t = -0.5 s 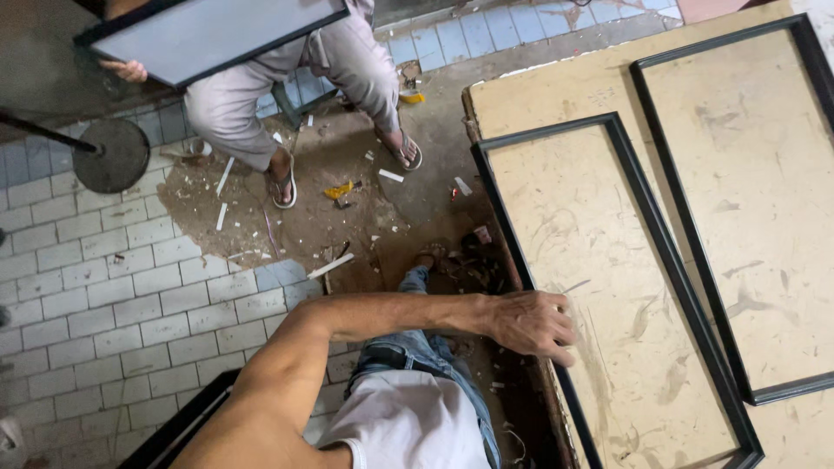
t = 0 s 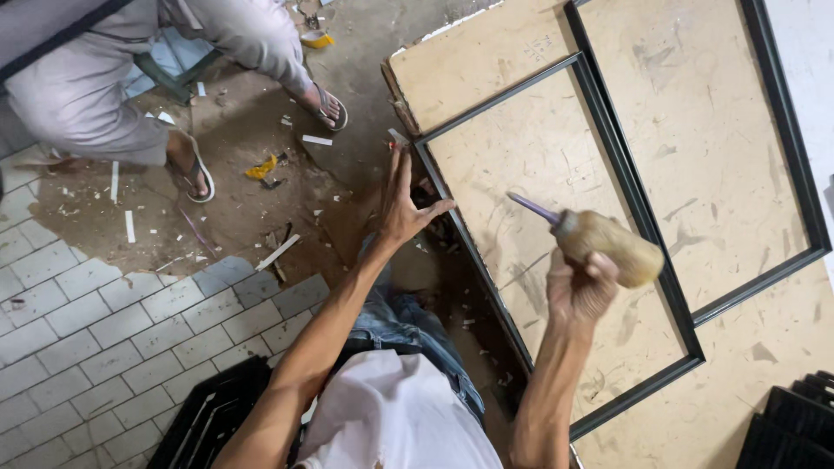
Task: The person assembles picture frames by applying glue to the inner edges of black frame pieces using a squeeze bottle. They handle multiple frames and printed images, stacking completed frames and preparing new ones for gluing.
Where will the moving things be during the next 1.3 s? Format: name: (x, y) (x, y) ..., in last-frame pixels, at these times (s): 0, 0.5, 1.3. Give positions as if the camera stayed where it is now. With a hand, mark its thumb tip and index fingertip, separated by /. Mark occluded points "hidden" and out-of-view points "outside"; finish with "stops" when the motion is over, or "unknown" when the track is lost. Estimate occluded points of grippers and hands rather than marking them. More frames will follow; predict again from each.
yellowish glue squeeze bottle: (603, 245) (523, 167) (648, 101)
black rectangular picture frame: (558, 242) (543, 217) (543, 217)
right hand: (591, 261)/(607, 231) (511, 177)/(526, 156) (626, 105)/(658, 88)

